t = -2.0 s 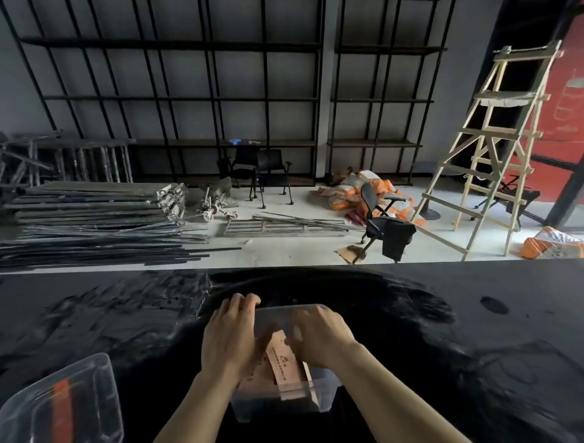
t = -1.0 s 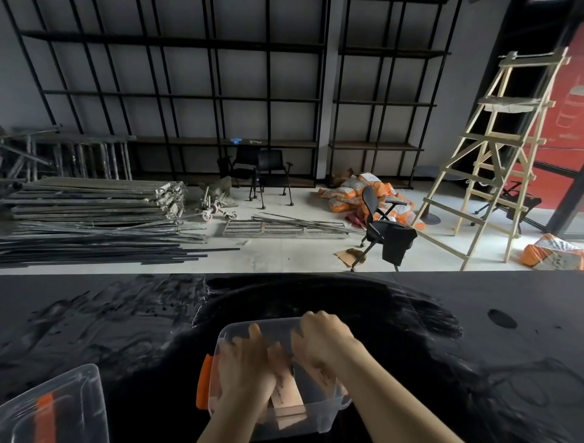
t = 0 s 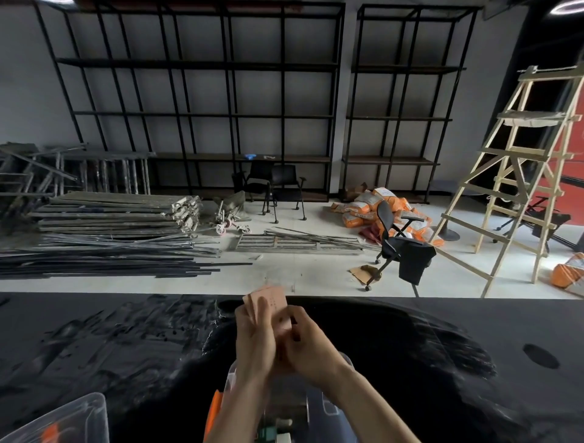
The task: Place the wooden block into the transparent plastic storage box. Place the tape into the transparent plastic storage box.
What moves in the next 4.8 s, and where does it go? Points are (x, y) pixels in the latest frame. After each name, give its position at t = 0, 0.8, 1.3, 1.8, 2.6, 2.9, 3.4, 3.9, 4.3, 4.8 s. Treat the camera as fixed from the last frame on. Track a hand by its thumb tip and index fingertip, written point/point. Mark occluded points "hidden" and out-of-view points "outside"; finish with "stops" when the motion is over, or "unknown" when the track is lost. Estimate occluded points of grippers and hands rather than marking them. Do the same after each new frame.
stack of thin tan wooden pieces: (271, 320) (281, 310) (294, 309) (294, 314) (310, 338) (326, 395) (320, 418) (326, 422) (326, 431) (327, 432)
left hand: (265, 295)/(267, 301) (266, 301)/(253, 298) (263, 280)/(270, 293) (263, 271)/(259, 283) (305, 326)/(309, 331) (327, 369)/(339, 380) (320, 383)/(329, 400) (321, 395)/(296, 382) (314, 432)/(305, 404) (334, 431)/(334, 403)
right hand: (283, 340)/(275, 324) (286, 323)/(294, 311) (288, 309)/(298, 305) (290, 314)/(291, 327) (314, 332)/(314, 330) (343, 332)/(338, 326) (341, 364)/(328, 347) (358, 401)/(372, 363) (349, 425)/(369, 388) (352, 424)/(369, 381)

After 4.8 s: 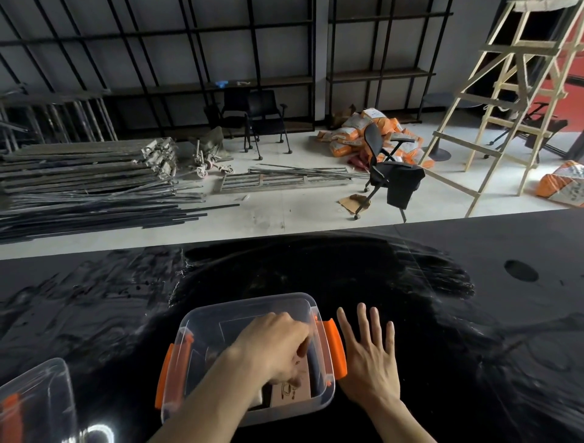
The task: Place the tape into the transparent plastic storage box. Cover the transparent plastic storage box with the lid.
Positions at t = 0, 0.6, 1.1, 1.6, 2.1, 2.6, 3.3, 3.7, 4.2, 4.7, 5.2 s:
stack of thin tan wooden pieces: (291, 376) (299, 381) (292, 372) (274, 372) stops
clear plastic lid with orange handle: (23, 409) (23, 409) (23, 409) (23, 409) (23, 409) (23, 409) (23, 409) outside outside (119, 262) (232, 233)
white tape roll: (258, 397) (258, 397) (258, 397) (258, 397) (251, 393) (235, 389) (213, 381) stops
dark cylindrical jar: (227, 358) (227, 358) (227, 358) (222, 354) (216, 351) (217, 344) stops
green can: (220, 386) (220, 386) (224, 394) (228, 402) (214, 400) stops
left hand: (299, 374)/(301, 345) (288, 377)/(295, 344) (285, 376)/(292, 342) (247, 355)/(257, 342) (205, 367)/(209, 361) (173, 360)/(165, 314) (165, 343)/(169, 311) outside outside (12, 263)/(24, 275) (170, 240)/(179, 237)
right hand: (326, 356)/(344, 314) (330, 361)/(345, 313) (330, 362)/(346, 314) (261, 297)/(254, 304) (243, 380)/(251, 388) (228, 378)/(239, 377) (195, 377)/(200, 370) (5, 439)/(7, 431) (42, 419)/(59, 396) (199, 238)/(189, 214) (302, 226)/(299, 239)

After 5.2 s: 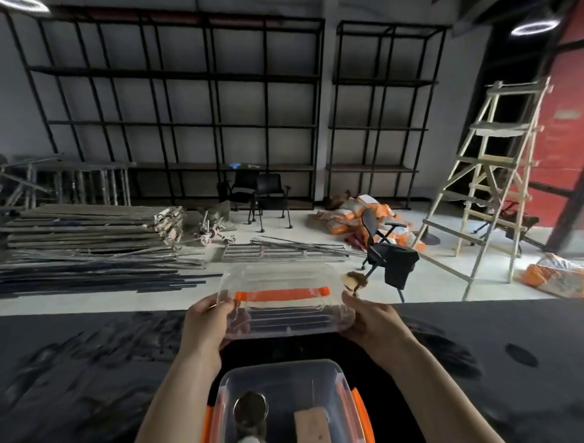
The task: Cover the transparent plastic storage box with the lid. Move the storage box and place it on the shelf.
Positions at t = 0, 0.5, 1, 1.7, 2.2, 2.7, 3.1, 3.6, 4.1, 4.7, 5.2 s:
stack of thin tan wooden pieces: (312, 427) (312, 427) (312, 427) (312, 427) (313, 411) (310, 412) (319, 405) (325, 400) (453, 401) outside hidden
clear plastic storage box with orange latches: (285, 409) (285, 409) (285, 409) (287, 428) (287, 404) (286, 404) (295, 397) (300, 392) (420, 383) outside hidden
clear plastic lid with orange handle: (284, 300) (284, 315) (288, 400) (285, 402) (287, 375) (286, 380) (294, 373) (300, 367) (422, 356) outside hidden
white tape roll: (249, 440) (249, 440) (249, 440) (249, 440) (255, 411) (252, 409) (264, 402) (271, 396) (391, 376) outside hidden
dark cylindrical jar: (251, 411) (251, 411) (251, 411) (251, 411) (257, 383) (258, 377) (267, 371) (274, 367) hidden hidden hidden
green can: outside outside outside outside (257, 436) (255, 437) (266, 428) (273, 422) (391, 400) outside hidden
left hand: (232, 303)/(239, 301) (215, 329)/(220, 304) (232, 381)/(225, 380) (239, 388)/(228, 405) (243, 366)/(231, 370) (242, 367)/(234, 387) (243, 358)/(240, 364) (269, 354)/(249, 340) (396, 346)/(362, 315) outside unknown
right hand: (339, 298)/(336, 308) (358, 323)/(343, 308) (338, 358)/(347, 359) (329, 372)/(342, 378) (324, 350)/(340, 368) (326, 363)/(338, 386) (349, 350)/(345, 365) (334, 348)/(355, 338) (469, 356)/(493, 346) outside unknown

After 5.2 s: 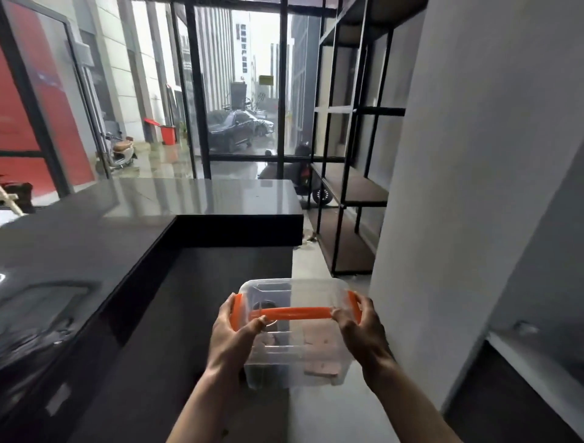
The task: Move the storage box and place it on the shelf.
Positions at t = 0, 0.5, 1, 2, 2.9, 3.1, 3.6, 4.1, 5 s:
stack of thin tan wooden pieces: (321, 352) (406, 363) (384, 299) (342, 199) (308, 172) (309, 169) (329, 166) (336, 173) (349, 187)
clear plastic storage box with orange latches: (296, 342) (390, 347) (372, 286) (336, 191) (304, 164) (305, 163) (324, 158) (346, 165) (348, 179)
clear plastic lid with orange handle: (296, 316) (388, 326) (371, 273) (335, 185) (303, 161) (305, 159) (326, 156) (348, 163) (350, 178)
white tape roll: hidden hidden hidden hidden hidden hidden hidden (345, 169) (346, 183)
dark cylindrical jar: (265, 315) (368, 323) (356, 270) (328, 183) (298, 158) (300, 157) (321, 154) (348, 163) (351, 179)
green can: (262, 373) (365, 368) (354, 300) (329, 197) (298, 168) (300, 166) hidden hidden hidden
left hand: (271, 319)/(238, 289) (382, 329)/(338, 300) (364, 266)/(337, 256) (330, 181)/(317, 180) (298, 158)/(290, 157) (300, 157)/(293, 156) (321, 154)/(318, 153) (344, 161)/(345, 162) (345, 177)/(350, 176)
right hand: (334, 306)/(351, 288) (421, 320)/(432, 307) (395, 269)/(405, 262) (346, 182)/(350, 181) (311, 160)/(314, 159) (312, 158)/(316, 158) (332, 155)/(338, 155) (351, 164)/(357, 166) (353, 178)/(357, 182)

